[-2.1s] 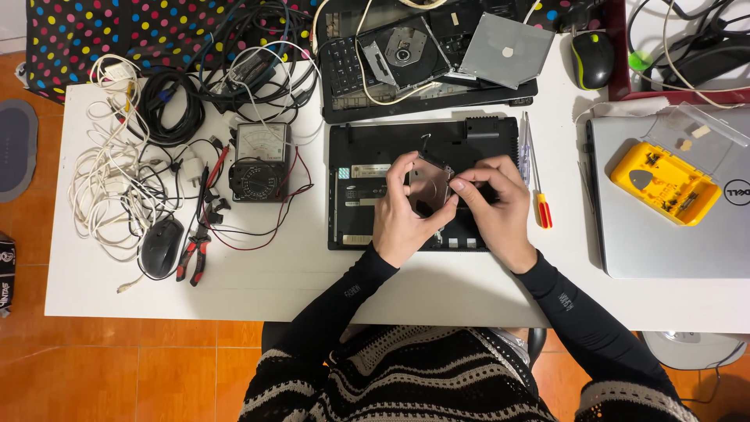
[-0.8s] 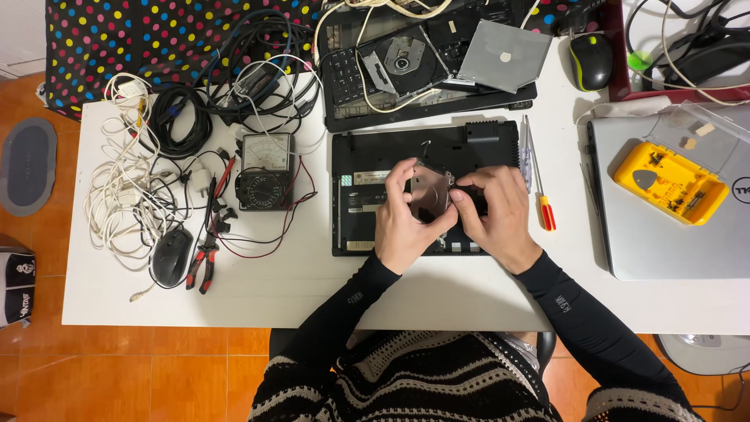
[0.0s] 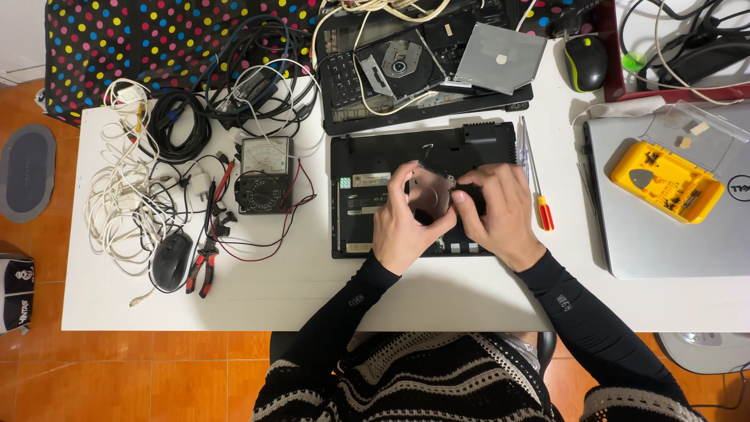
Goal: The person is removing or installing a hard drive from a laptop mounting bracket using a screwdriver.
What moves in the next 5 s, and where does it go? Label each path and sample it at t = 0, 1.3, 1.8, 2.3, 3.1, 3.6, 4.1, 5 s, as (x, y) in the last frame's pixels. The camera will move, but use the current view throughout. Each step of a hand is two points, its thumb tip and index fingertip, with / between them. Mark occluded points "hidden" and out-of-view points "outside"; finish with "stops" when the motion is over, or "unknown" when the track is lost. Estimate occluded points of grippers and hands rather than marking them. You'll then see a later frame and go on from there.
hard drive in metal bracket: (428, 192) (431, 192) (415, 178) (416, 174) (458, 176) (443, 171) (440, 167) (448, 177)
red and yellow screwdriver: (540, 193) (540, 193) (555, 190) (567, 187) (690, 151) (706, 130) (699, 105) (653, 109)
left hand: (453, 209)/(411, 162) (455, 205)/(412, 161) (441, 189)/(396, 147) (438, 179)/(398, 140) (472, 191)/(472, 130) (458, 189)/(460, 128) (459, 183)/(457, 119) (461, 194)/(463, 134)
right hand: (459, 189)/(464, 183) (460, 189)/(467, 185) (541, 177)/(543, 174) (564, 209)/(577, 200) outside/(732, 133) outside/(717, 113) (640, 244)/(623, 216) (729, 117)/(690, 66)

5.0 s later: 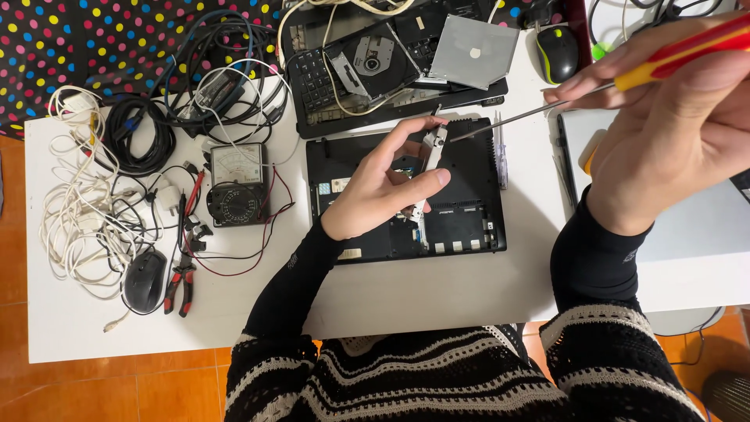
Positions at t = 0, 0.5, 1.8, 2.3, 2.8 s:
red and yellow screwdriver: (621, 82) (615, 82) (591, 102) (572, 101) (565, 105)
left hand: (444, 180)/(441, 120) (445, 181)/(443, 122) (451, 181)/(449, 126) (455, 185)/(456, 134) (452, 183)/(449, 134)
right hand: (691, 83)/(652, 40) (704, 85)/(659, 44) (660, 111)/(657, 46) (560, 90)/(640, 47) (568, 119)/(621, 57)

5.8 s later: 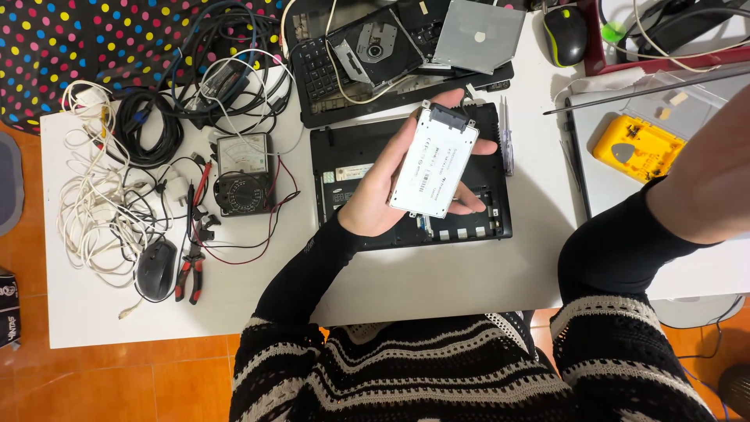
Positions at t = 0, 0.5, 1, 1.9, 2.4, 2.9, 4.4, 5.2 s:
hard drive in metal bracket: (434, 161) (437, 148) (401, 132) (386, 157) (386, 167) (415, 160) (386, 105) (385, 108)
red and yellow screwdriver: hidden hidden outside outside (698, 159) (704, 141) (467, 140) (465, 139)
left hand: (408, 121)/(458, 90) (403, 103)/(462, 76) (376, 95)/(411, 79) (356, 134)/(383, 121) (354, 146)/(383, 127) (401, 137)/(404, 121) (410, 109)/(361, 75) (425, 131)/(354, 67)

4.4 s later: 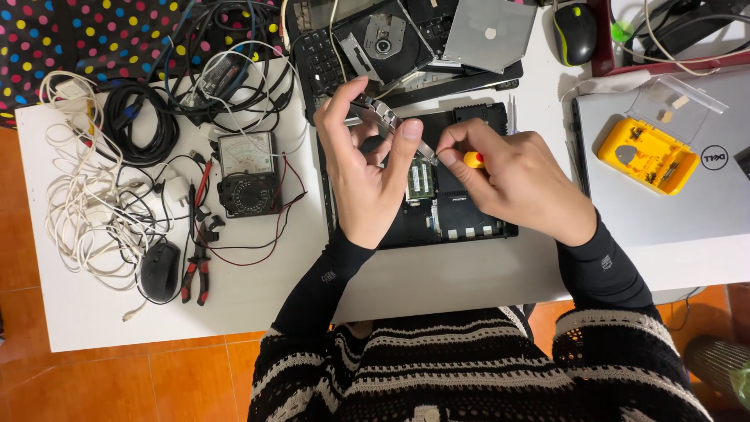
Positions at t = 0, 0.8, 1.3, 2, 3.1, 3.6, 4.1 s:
hard drive in metal bracket: (393, 124) (390, 125) (392, 117) (383, 114) (389, 141) (381, 143) (373, 138)
red and yellow screwdriver: (476, 159) (474, 159) (478, 138) (492, 157) (509, 154) (502, 155) (493, 171)
left hand: (418, 129)/(366, 91) (433, 151)/(356, 80) (433, 144)/(343, 75) (421, 146)/(342, 80) (433, 160)/(339, 95) (429, 164)/(337, 99) (419, 153)/(328, 100)
right hand: (448, 162)/(451, 148) (446, 161)/(451, 144) (452, 138)/(457, 127) (441, 157)/(444, 135) (455, 171)/(455, 160) (452, 173)/(448, 162) (445, 168)/(449, 153)

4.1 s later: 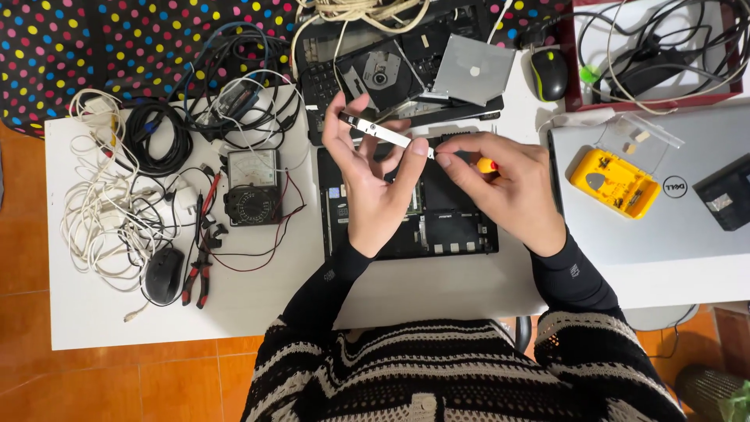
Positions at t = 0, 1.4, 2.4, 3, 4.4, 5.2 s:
hard drive in metal bracket: (384, 134) (390, 129) (387, 128) (390, 129) (394, 120) (396, 120)
red and yellow screwdriver: (487, 165) (473, 165) (473, 163) (488, 157) (477, 156) (481, 150)
right hand: (446, 162)/(450, 149) (442, 145)/(449, 137) stops

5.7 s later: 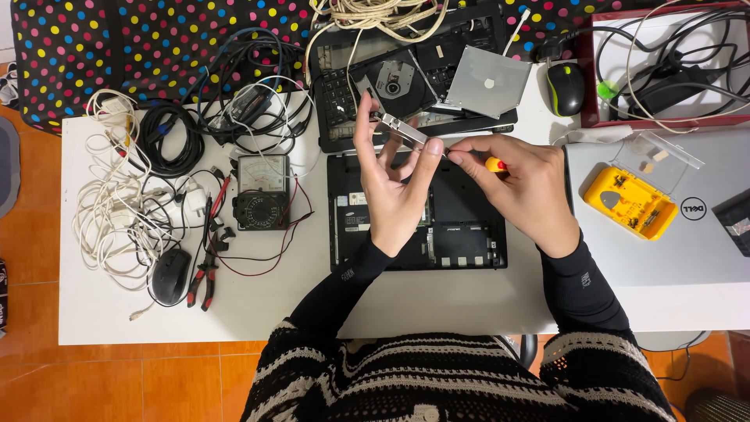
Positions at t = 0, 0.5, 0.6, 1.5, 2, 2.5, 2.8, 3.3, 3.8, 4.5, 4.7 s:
hard drive in metal bracket: (410, 132) (411, 133) (410, 131) (409, 136) (409, 134) (410, 129) (407, 127) (408, 127) (418, 132) (454, 186) (455, 179)
red and yellow screwdriver: (496, 165) (495, 163) (490, 165) (489, 166) (480, 170) (482, 167) (476, 169) (483, 162) (512, 164) (514, 171) (516, 175)
left hand: (437, 148)/(371, 98) (437, 150)/(373, 101) (435, 148)/(373, 100) (432, 148)/(363, 101) (436, 147)/(362, 101) (433, 145)/(364, 100) (431, 143)/(362, 100) (435, 144)/(369, 101) (426, 139)/(373, 91) (442, 252)/(463, 137) (470, 233)/(457, 125)
right hand: (457, 159)/(463, 146) (453, 158)/(470, 147) (451, 158)/(462, 147) (457, 156)/(459, 142) (450, 156)/(462, 147) (452, 158)/(459, 147) (450, 153)/(457, 143) (452, 147)/(467, 146) (469, 150)/(475, 138) (472, 170)/(472, 163) (475, 171)/(476, 167)

